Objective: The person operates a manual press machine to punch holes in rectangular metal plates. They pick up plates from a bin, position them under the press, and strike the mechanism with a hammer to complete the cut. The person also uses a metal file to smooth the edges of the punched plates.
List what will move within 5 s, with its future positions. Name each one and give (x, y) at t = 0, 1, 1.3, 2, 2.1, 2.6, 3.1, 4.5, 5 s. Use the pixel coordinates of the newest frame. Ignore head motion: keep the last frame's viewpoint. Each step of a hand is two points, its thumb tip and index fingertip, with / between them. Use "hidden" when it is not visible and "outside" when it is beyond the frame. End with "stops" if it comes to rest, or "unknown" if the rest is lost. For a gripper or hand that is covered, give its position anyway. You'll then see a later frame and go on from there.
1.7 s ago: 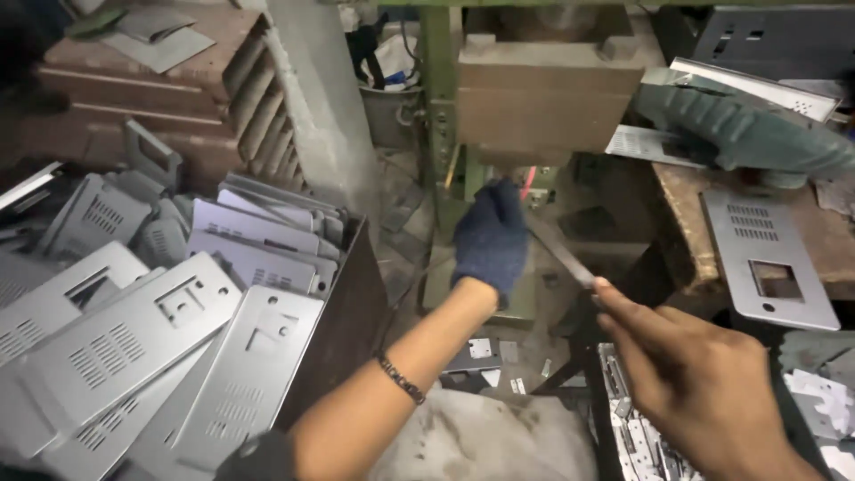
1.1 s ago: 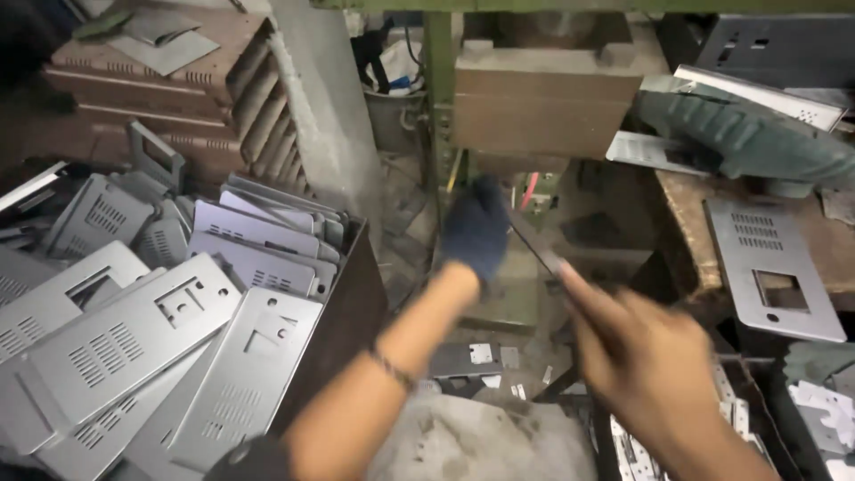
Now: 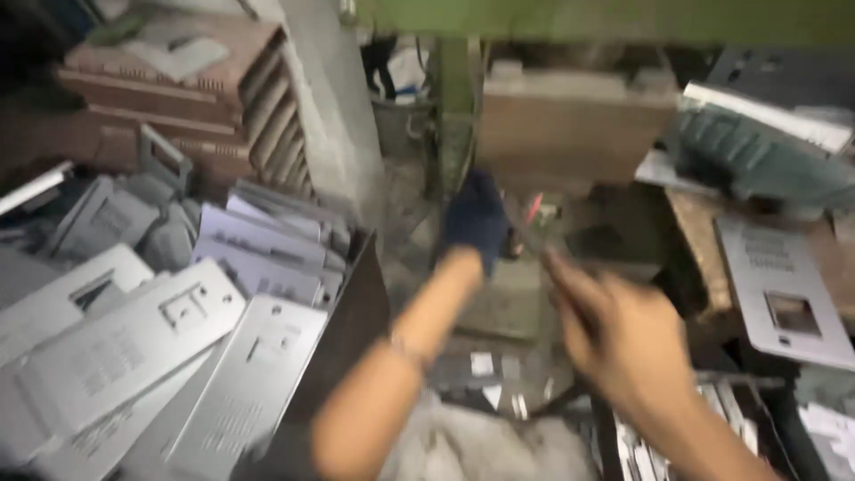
flat metal file: (540, 250) (605, 248) (527, 199) (539, 201) (561, 232) (545, 200) (535, 215) (566, 244) (584, 256)
left hand: (489, 175)/(483, 180) (509, 176)/(513, 175) (457, 140)/(474, 151) (485, 171)/(497, 180) (498, 181)/(501, 185) (491, 151)/(508, 174) (478, 152)/(492, 168) (490, 183)/(492, 171) (495, 180)/(502, 190)
right hand: (558, 296)/(548, 255) (662, 305)/(657, 266) (567, 237)/(564, 213) (568, 237)/(572, 226) (604, 280)/(598, 252) (583, 261)/(577, 228) (569, 262)/(563, 241) (607, 291)/(599, 258) (635, 323)/(623, 276)

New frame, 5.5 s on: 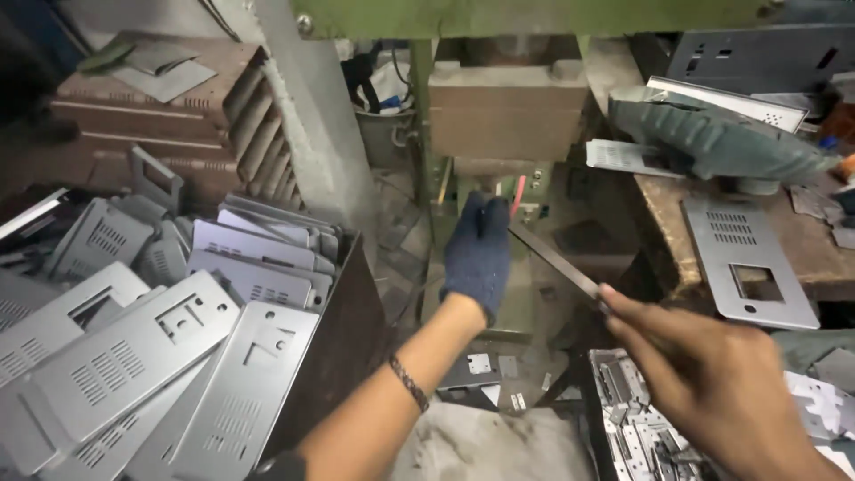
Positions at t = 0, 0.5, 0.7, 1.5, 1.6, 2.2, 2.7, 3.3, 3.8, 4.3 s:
flat metal file: (568, 270) (538, 259) (543, 282) (502, 216) (530, 240) (549, 201) (556, 271) (519, 213) (505, 203) hidden
left hand: (492, 206)/(486, 197) (472, 186)/(497, 202) (475, 210)/(485, 214) (470, 177)/(469, 177) (486, 210)/(491, 213) (485, 185)/(494, 194) (472, 201)/(509, 223) (466, 158)/(482, 171) (463, 164)/(476, 170) (447, 215)/(464, 225)
right hand: (618, 331)/(605, 287) (583, 289)/(574, 258) (590, 334)/(576, 294) (527, 246)/(521, 233) (559, 286)/(558, 259) (567, 255)/(566, 228) (618, 342)/(606, 296) (545, 253)/(541, 229) (528, 235)/(527, 221) (476, 336)/(473, 317)

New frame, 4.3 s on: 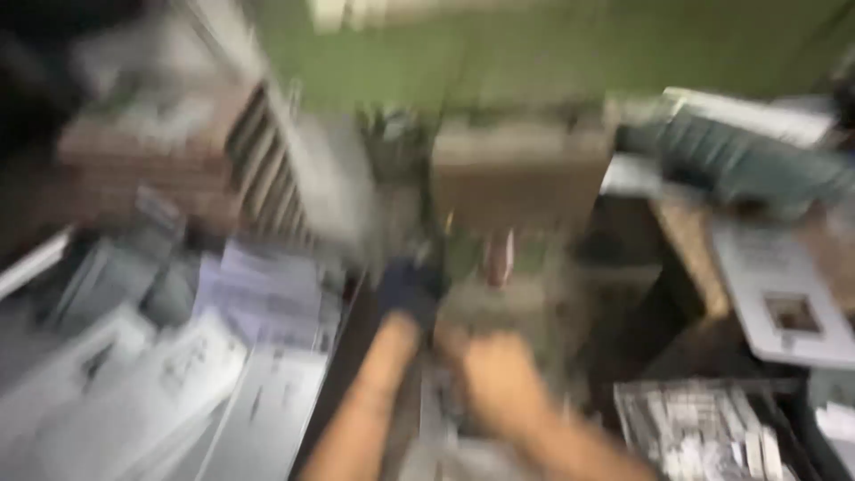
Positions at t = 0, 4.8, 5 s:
hammer with dark handle: hidden (475, 327) (549, 399)
left hand: (438, 248)/(456, 256) (466, 382)/(454, 363) (542, 409)/(554, 394)
right hand: (475, 375)/(471, 355) (565, 477)/(553, 437) (561, 450)/(561, 407)

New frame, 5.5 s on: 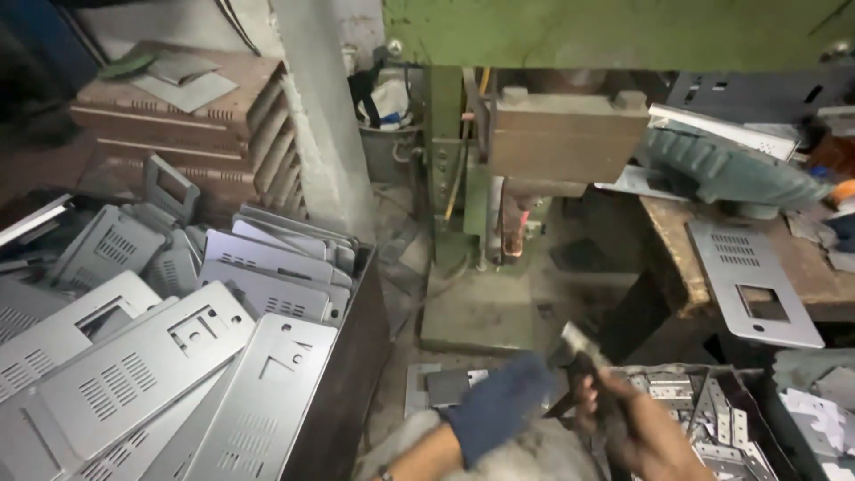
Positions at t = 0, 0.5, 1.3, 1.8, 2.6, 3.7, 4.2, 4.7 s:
hammer with dark handle: (597, 381) (615, 231) (661, 163) (603, 217) (630, 195) (602, 227) (642, 196) (649, 185)
left hand: (537, 389)/(544, 383) (516, 257)/(501, 226) (522, 254)/(508, 229) (521, 253)/(508, 233) (520, 258)/(512, 241) (485, 270)/(480, 248) (471, 265)/(472, 258) (417, 280)/(425, 275)
right hand: (600, 373)/(585, 377) (607, 268)/(634, 255) (641, 188)/(662, 177) (616, 259)/(624, 222) (617, 227)/(635, 184) (599, 266)/(616, 224) (625, 227)/(644, 181) (637, 219)/(656, 183)

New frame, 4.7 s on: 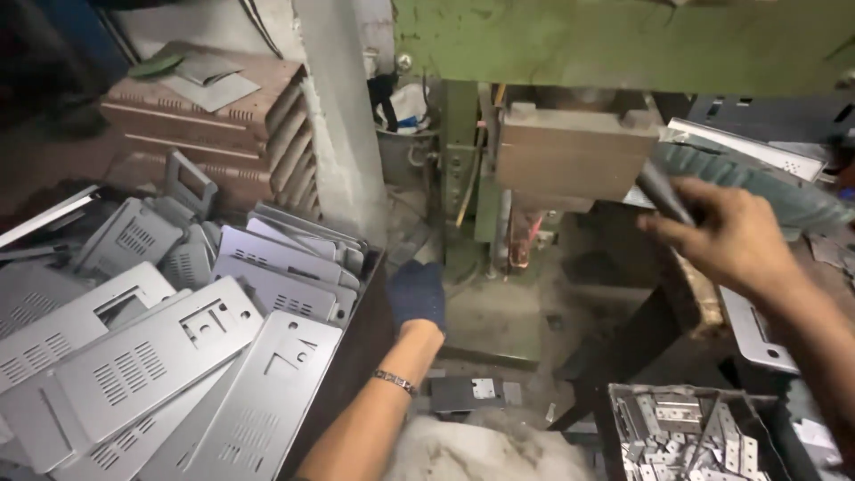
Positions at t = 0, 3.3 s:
gray vented metal plate: (270, 398) (241, 355)
left hand: (424, 276)/(432, 272) (234, 272)/(243, 263)

